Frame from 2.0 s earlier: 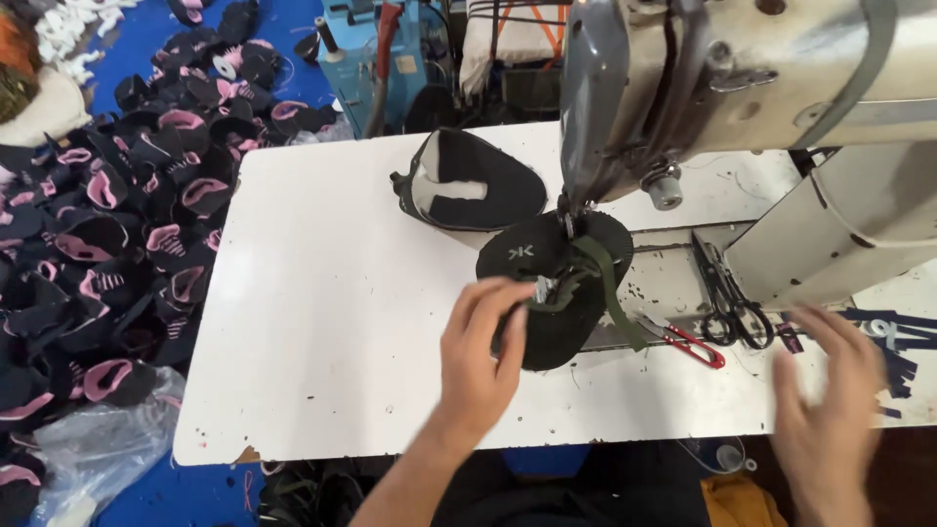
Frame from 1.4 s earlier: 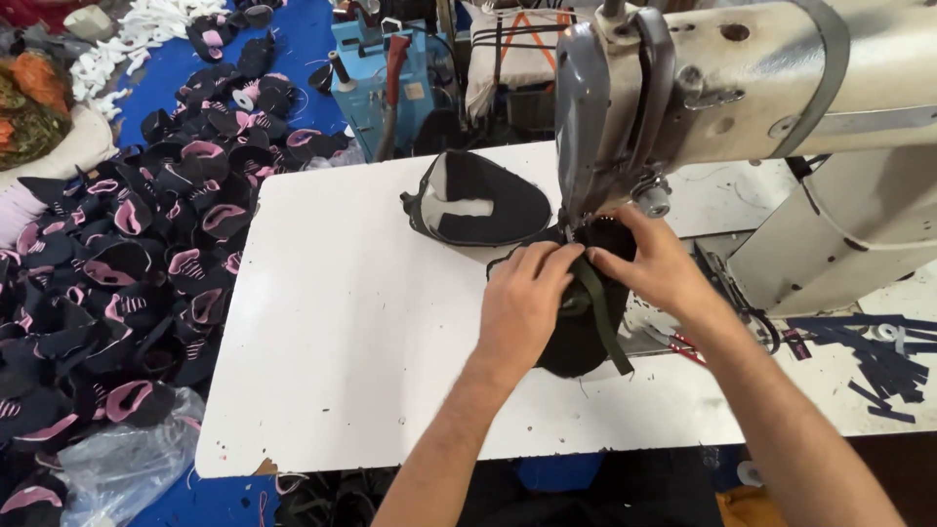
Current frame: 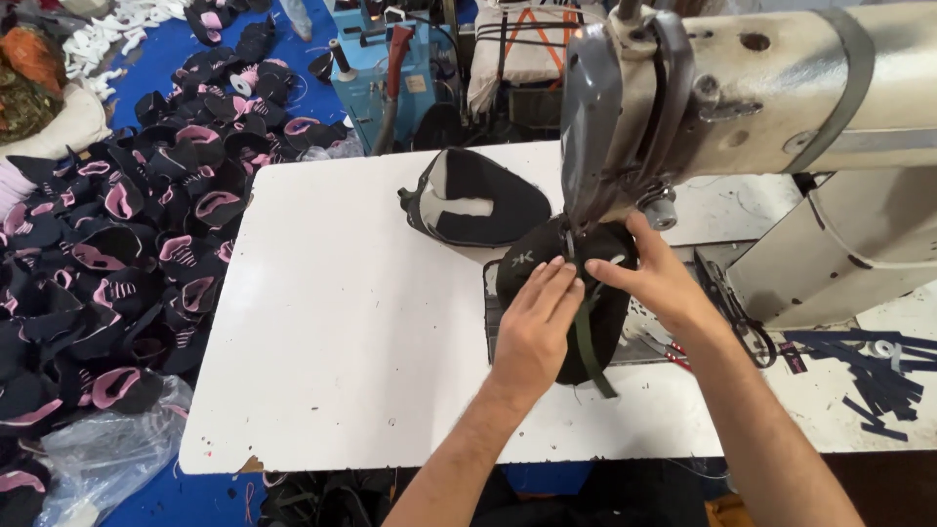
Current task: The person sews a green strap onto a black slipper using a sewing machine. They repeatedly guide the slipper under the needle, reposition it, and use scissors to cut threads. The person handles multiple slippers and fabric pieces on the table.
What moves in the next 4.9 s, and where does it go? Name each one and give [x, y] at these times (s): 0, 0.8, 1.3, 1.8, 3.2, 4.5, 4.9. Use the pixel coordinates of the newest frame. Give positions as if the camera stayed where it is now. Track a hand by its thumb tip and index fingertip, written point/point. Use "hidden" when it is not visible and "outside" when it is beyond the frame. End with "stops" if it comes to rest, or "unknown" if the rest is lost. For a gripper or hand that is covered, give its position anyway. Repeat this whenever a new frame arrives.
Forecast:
black slipper upper with green strap: [574, 297] [578, 295] [575, 298] [580, 301] [570, 287] [581, 270] [587, 249]
left hand: [567, 300]/[576, 280] [570, 307]/[579, 286] [563, 286]/[574, 272] [546, 266]/[561, 257] [496, 273]/[498, 274] [549, 301]/[558, 271] [554, 278]/[558, 249]
right hand: [592, 265]/[601, 222] [592, 266]/[604, 232] [592, 248]/[606, 227] [908, 279]/[930, 261] [908, 294]/outside [604, 309]/[587, 274] [624, 300]/[601, 256]

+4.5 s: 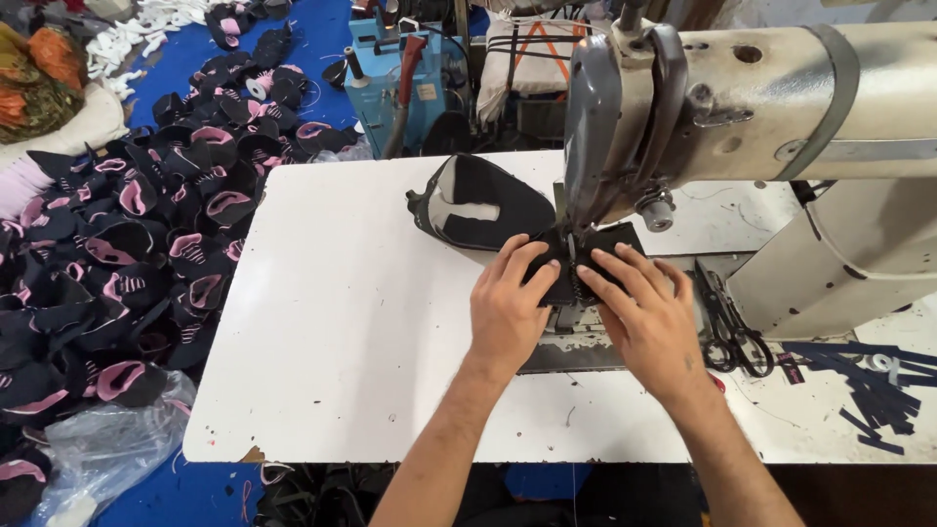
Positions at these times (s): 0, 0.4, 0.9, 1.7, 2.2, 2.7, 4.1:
black slipper upper with green strap: [577, 263] [583, 244] [556, 228] [552, 252] [560, 237] [560, 237] [558, 249]
left hand: [547, 296]/[556, 266] [552, 274]/[556, 245] [556, 269]/[548, 237] [570, 325]/[549, 285] [504, 366]/[478, 332] [497, 319]/[490, 301] [557, 263]/[554, 251]
right hand: [599, 304]/[584, 269] [619, 296]/[597, 253] [620, 299]/[618, 238] [846, 252]/outside [920, 252]/outside [812, 304]/[807, 294] [591, 273]/[604, 236]

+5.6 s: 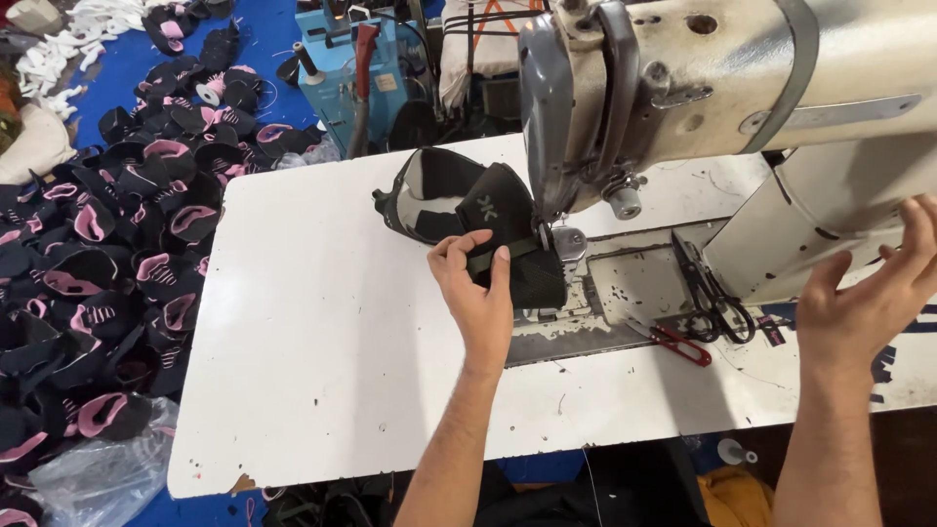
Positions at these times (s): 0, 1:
black slipper upper with green strap: [512, 242] [552, 279]
right hand: [854, 262]/[906, 209] [598, 253]/[606, 242]

